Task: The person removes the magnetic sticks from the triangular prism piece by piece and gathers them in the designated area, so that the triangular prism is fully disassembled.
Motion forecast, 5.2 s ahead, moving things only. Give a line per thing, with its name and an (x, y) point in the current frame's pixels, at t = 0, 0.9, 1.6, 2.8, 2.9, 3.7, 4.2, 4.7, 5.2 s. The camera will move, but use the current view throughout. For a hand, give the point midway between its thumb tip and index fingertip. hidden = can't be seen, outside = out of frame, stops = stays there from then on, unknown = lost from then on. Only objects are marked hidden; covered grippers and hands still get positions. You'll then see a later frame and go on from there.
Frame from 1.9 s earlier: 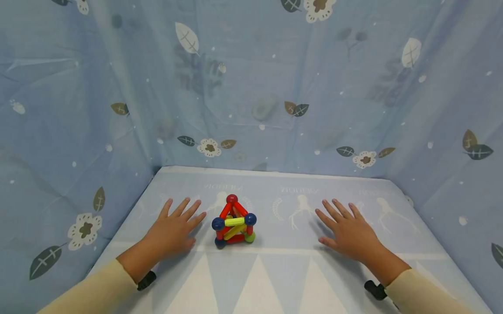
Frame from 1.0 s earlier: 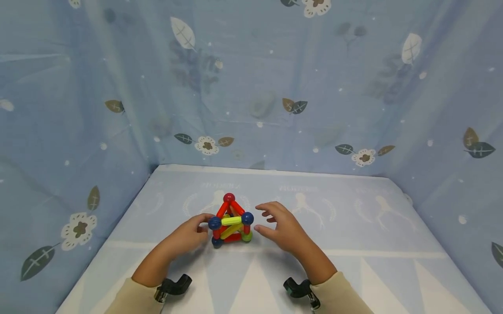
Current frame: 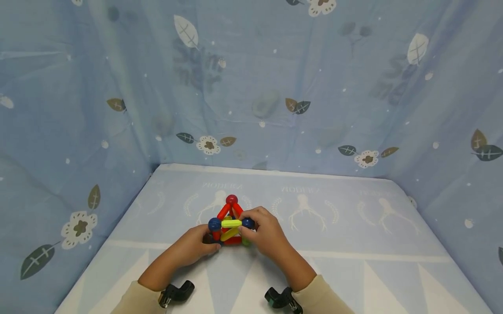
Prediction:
blue magnetic ball: (248, 223) (249, 224) (254, 220) (284, 211) stops
right hand: (236, 225) (238, 226) (242, 221) (281, 209) (281, 210) (281, 210) (284, 207) (256, 221) (243, 234)

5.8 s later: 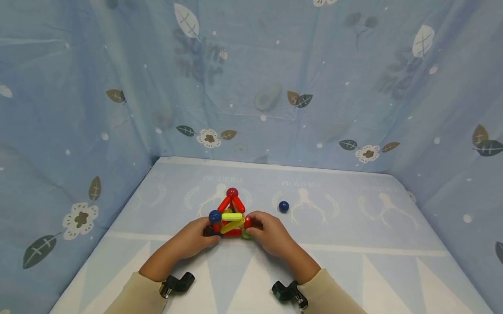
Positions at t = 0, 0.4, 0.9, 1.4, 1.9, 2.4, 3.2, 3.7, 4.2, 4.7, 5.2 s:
short red magnetic stick: (248, 222) (252, 219) (283, 205) (307, 201) (308, 206) stops
right hand: (243, 228) (247, 224) (279, 209) (306, 204) (307, 208) (309, 209) (298, 207) (272, 224) (250, 224) (236, 222) (242, 224)

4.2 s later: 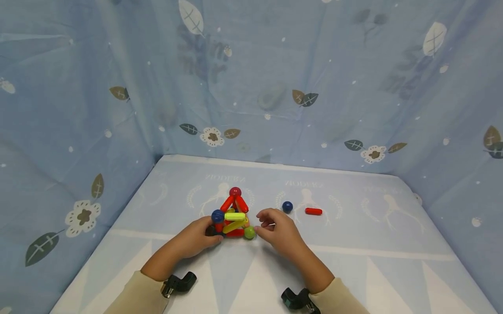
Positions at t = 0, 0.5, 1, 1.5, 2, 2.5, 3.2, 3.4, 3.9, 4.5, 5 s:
long yellow magnetic stick: (234, 225) (235, 225) (238, 227) (243, 226) (261, 218) (285, 209) (320, 202) (325, 203) (342, 206) (350, 213) (352, 214)
right hand: (253, 224) (239, 222) (245, 225) (251, 222) (269, 216) (292, 208) (328, 200) (334, 201) (352, 205) (359, 211) (360, 212)

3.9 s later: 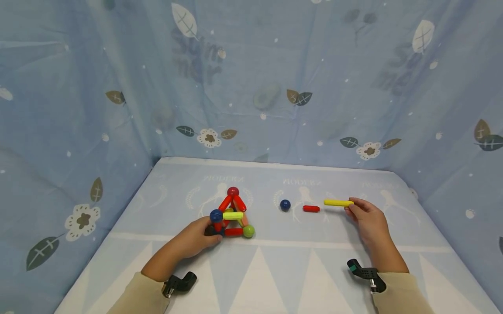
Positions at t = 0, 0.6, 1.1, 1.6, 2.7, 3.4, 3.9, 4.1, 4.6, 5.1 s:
long yellow magnetic stick: (339, 202) (347, 209) stops
short lime-green magnetic stick: (233, 215) (233, 215) (233, 215) (233, 215) (233, 215) (233, 215) (231, 220) (230, 223) (228, 226) (229, 229)
right hand: (349, 202) (355, 207) (357, 208) (357, 208) (278, 210) (238, 215) (235, 224) (232, 227) (228, 231) (230, 232)

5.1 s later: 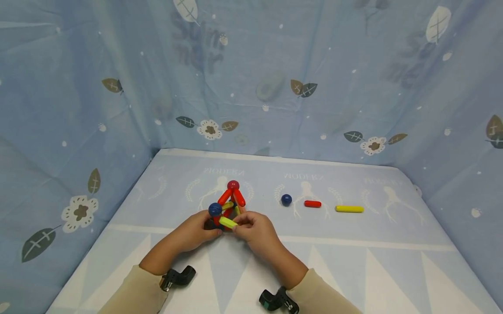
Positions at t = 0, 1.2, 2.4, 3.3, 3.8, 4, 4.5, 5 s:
short lime-green magnetic stick: (229, 223) (272, 210) (314, 210) stops
right hand: (230, 227) (274, 212) (316, 210) (320, 208) (320, 208) (322, 207) (279, 209) (242, 200)

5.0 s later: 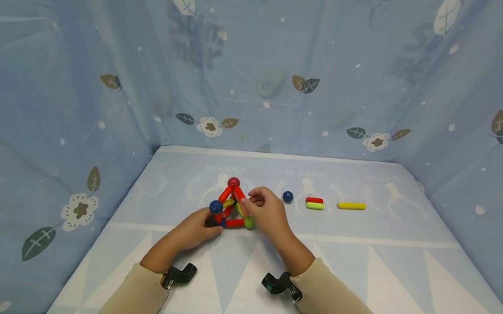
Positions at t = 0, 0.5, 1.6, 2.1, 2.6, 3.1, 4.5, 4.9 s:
short red magnetic stick: (240, 194) (240, 194) (251, 200) (271, 204) (286, 211) (300, 215) (316, 212) (317, 211)
right hand: (243, 199) (239, 199) (254, 203) (274, 205) (289, 212) (303, 214) (322, 212) (324, 212)

